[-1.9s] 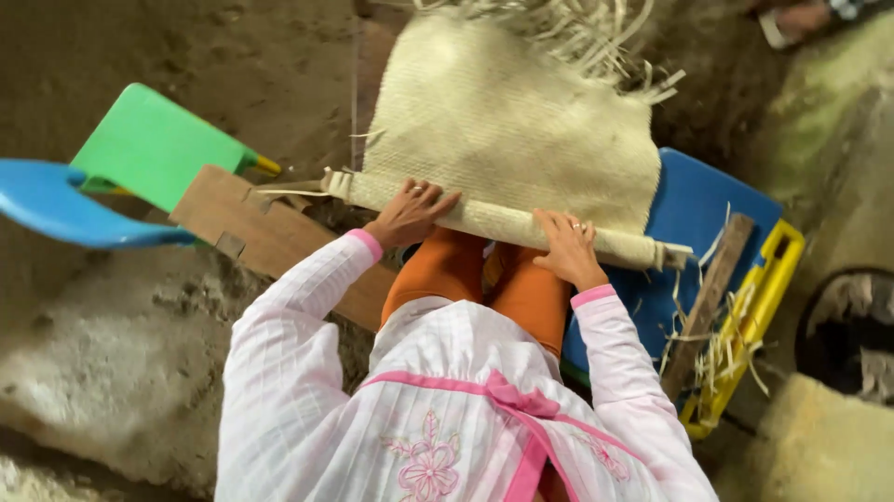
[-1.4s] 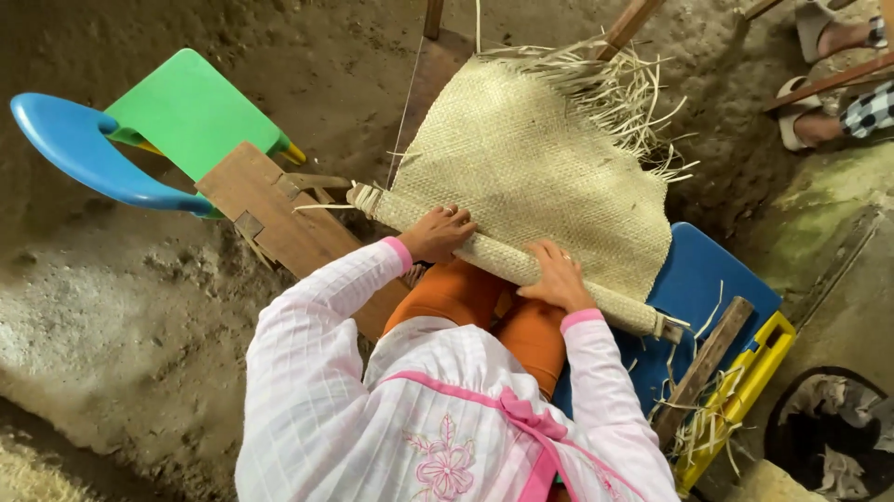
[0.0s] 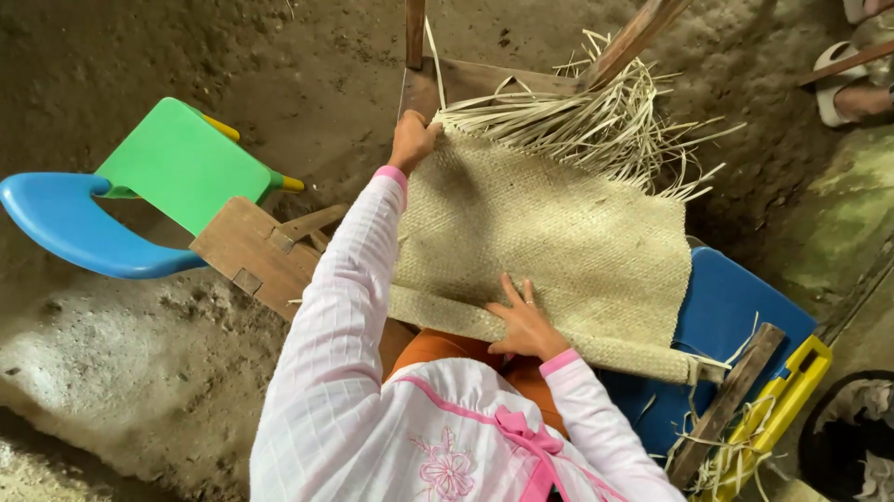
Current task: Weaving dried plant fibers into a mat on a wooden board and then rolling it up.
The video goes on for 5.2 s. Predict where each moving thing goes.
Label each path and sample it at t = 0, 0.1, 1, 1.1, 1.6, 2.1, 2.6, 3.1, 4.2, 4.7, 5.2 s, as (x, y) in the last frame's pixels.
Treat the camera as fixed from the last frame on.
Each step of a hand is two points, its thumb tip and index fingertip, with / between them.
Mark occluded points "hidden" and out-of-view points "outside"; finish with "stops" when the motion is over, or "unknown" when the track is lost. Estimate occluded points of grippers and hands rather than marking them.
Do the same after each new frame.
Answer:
woven straw mat tied to wooden sticks: (538, 244) (536, 244) (538, 253) (535, 250) (529, 242) (528, 244) (527, 242) (529, 243) (529, 236) (521, 231) (503, 224)
left hand: (441, 128)/(425, 123) (443, 131)/(432, 132) (433, 152)/(430, 129) (461, 192)/(462, 169) (463, 220)/(465, 182) (483, 220)/(498, 188) (467, 249)/(469, 210) (440, 213)/(437, 172) (590, 246)/(606, 216) (414, 157)/(384, 124) (376, 151)/(361, 144)
right hand: (493, 351)/(487, 309) (488, 352)/(488, 305) (442, 218)/(450, 184) (451, 219)/(458, 183) (506, 262)/(531, 228) (501, 264)/(534, 229) (487, 275)/(527, 226) (487, 278)/(525, 227) (487, 283)/(497, 248) (480, 289)/(489, 242) (502, 335)/(492, 282)

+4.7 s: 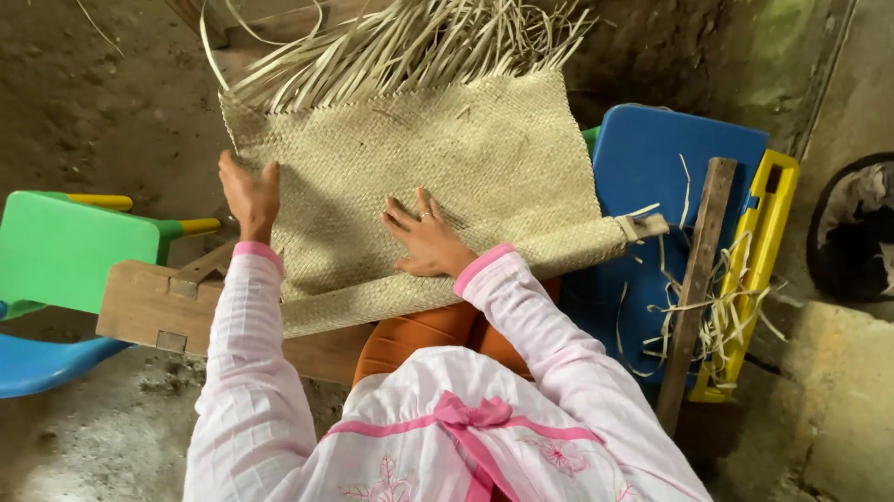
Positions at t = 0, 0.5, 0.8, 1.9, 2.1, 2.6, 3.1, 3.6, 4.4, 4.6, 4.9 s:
woven straw mat tied to wooden sticks: (416, 188) (392, 191) (391, 189) (380, 194) (366, 192) (364, 227) (370, 228) (367, 230) (380, 201) stops
left hand: (279, 165)/(228, 147) (229, 179)/(209, 179) (335, 200)/(318, 172) (518, 224)/(532, 182) (504, 158)/(502, 117) (407, 235)/(408, 195) (421, 227)/(428, 191) (484, 167)/(482, 132) (460, 196)/(457, 163) (465, 197)/(462, 162) (437, 260)/(447, 226)
right hand: (396, 265)/(385, 216) (440, 297)/(404, 253) (425, 307)/(400, 274) (418, 299)/(419, 281) (405, 298)/(417, 273) (420, 335)/(390, 301) (422, 334)/(391, 301) (419, 331)/(394, 297) (421, 318)/(418, 273) (422, 326)/(423, 278) (456, 338)/(437, 293)

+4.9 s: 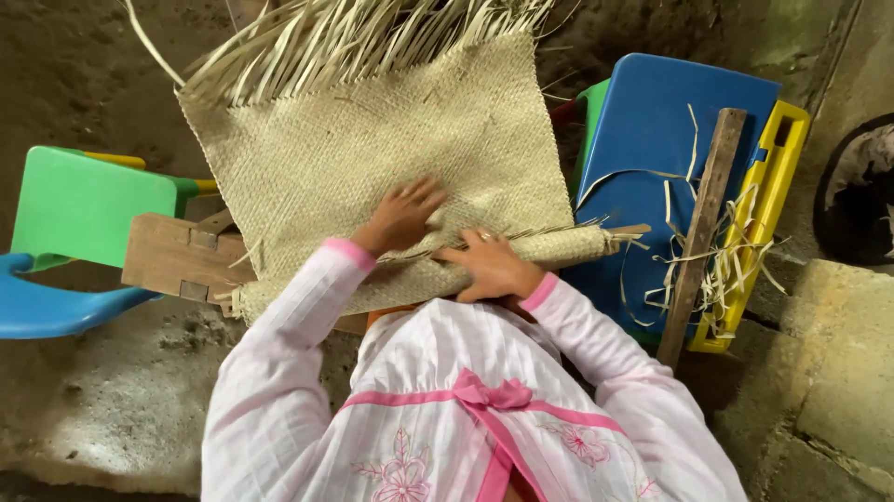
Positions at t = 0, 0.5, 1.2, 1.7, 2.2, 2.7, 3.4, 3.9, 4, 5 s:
woven straw mat tied to wooden sticks: (384, 167) (377, 181) (367, 198) (335, 173) (345, 173) (374, 153) (367, 145) (347, 148) (348, 145) (370, 135)
left hand: (436, 226)/(447, 191) (401, 306)/(391, 274) (365, 325)/(368, 313) (318, 318)/(317, 283) (362, 278)/(370, 262) (390, 279)/(390, 262) (382, 253)/(381, 232) (387, 236)/(386, 221) (390, 240)/(390, 224) (333, 254)/(339, 231)
right hand: (455, 302)/(436, 258) (475, 307)/(448, 263) (479, 326)/(452, 293) (483, 221)/(452, 195) (473, 296)/(479, 293) (452, 242)/(446, 252) (453, 239)/(451, 220) (435, 196)/(430, 206) (435, 195)/(433, 203) (469, 188)/(468, 175)

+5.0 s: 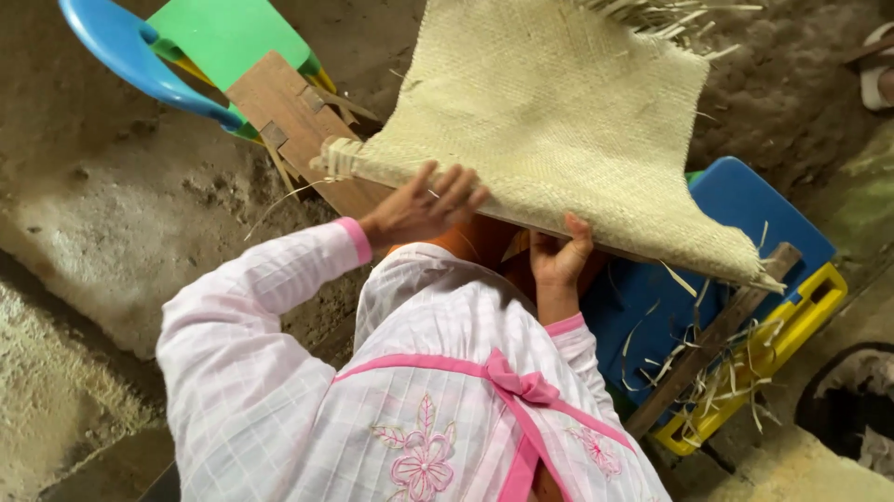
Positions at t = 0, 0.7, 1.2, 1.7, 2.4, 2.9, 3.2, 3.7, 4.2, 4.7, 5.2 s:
woven straw mat tied to wooden sticks: (542, 125) (576, 124) (576, 111) (569, 118) (566, 120) (570, 114) (574, 114) (625, 168) (624, 140) (600, 133) (577, 118)
left hand: (458, 197)/(479, 182) (538, 190)/(560, 184) (545, 183)/(574, 178) (540, 185)/(567, 178) (555, 192)/(582, 187) (582, 203)/(610, 200) (600, 215)/(628, 210) (534, 160)/(543, 157) (580, 173)/(596, 164) (559, 170)/(581, 172) (553, 152)/(575, 162)
right hand: (574, 220)/(573, 210) (579, 218)/(571, 211) (649, 225)/(638, 223) (708, 237)/(685, 230) (664, 214)/(658, 223) (717, 235)/(681, 234) (644, 215)/(629, 221) (696, 240)/(697, 223) (637, 195)/(625, 197) (691, 241)/(666, 247) (714, 256)/(667, 259)

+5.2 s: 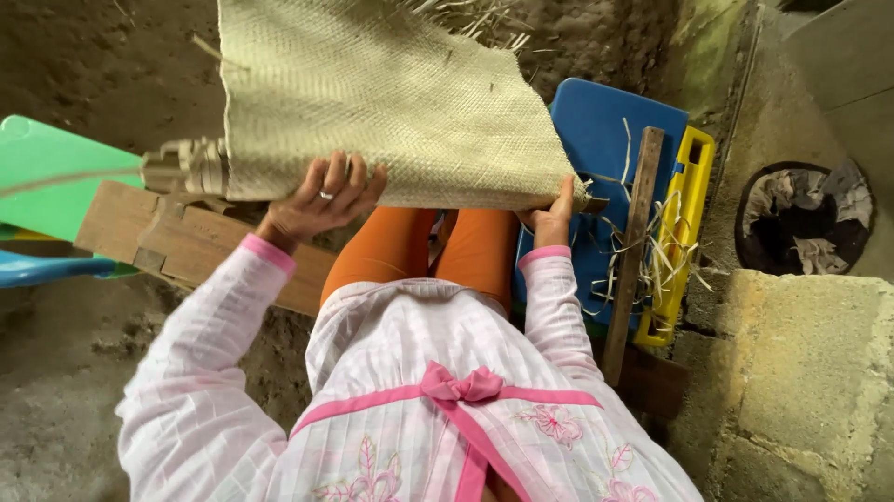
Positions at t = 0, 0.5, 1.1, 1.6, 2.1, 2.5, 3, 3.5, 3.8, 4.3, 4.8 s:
woven straw mat tied to wooden sticks: (384, 119) (393, 141) (377, 133) (373, 129) (373, 120) (399, 126) (401, 131) (404, 137) (410, 138) (441, 134) (401, 133)
left hand: (356, 165)/(378, 163) (312, 163)/(315, 159) (329, 176)/(332, 165) (302, 160)/(304, 147) (339, 156)/(349, 137) (355, 159)/(361, 150) (354, 152)/(367, 131) (373, 172)/(391, 145) (383, 170)/(391, 145) (392, 173)/(403, 151) (380, 166)/(400, 150)
right hand: (574, 170)/(547, 190) (597, 170)/(581, 153) (475, 157)/(475, 156) (469, 151)/(467, 138) (466, 138)/(466, 148) (476, 168)/(462, 152) (474, 164)/(456, 145) (462, 161)/(454, 146) (480, 158)/(471, 139) (470, 167)/(477, 146) (536, 139)/(528, 138)

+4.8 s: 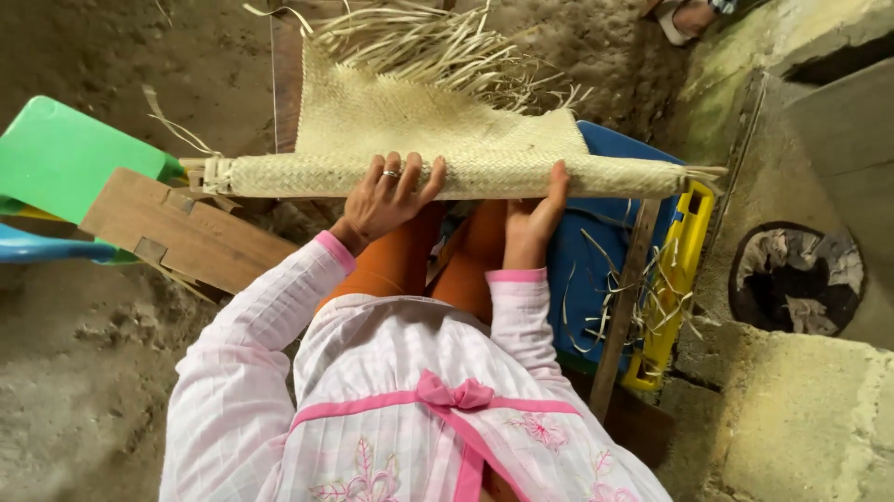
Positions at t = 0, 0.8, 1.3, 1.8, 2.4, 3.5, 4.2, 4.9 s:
woven straw mat tied to wooden sticks: (440, 142) (397, 142) (414, 155) (391, 148) (422, 158) (422, 142) (402, 144) (402, 146)
left hand: (421, 169)/(442, 155) (494, 195)/(514, 178) (392, 183)/(400, 166) (395, 188)/(402, 179) (358, 176)/(364, 171) (393, 173)/(397, 156) (368, 164)/(404, 167) (405, 179)/(419, 166)
right hand: (564, 161)/(554, 161) (562, 170)/(552, 177) (571, 198)/(575, 173) (518, 188)/(510, 188) (531, 202)/(536, 177) (466, 170)/(457, 169) (579, 184)/(563, 191) (564, 185)/(565, 173)

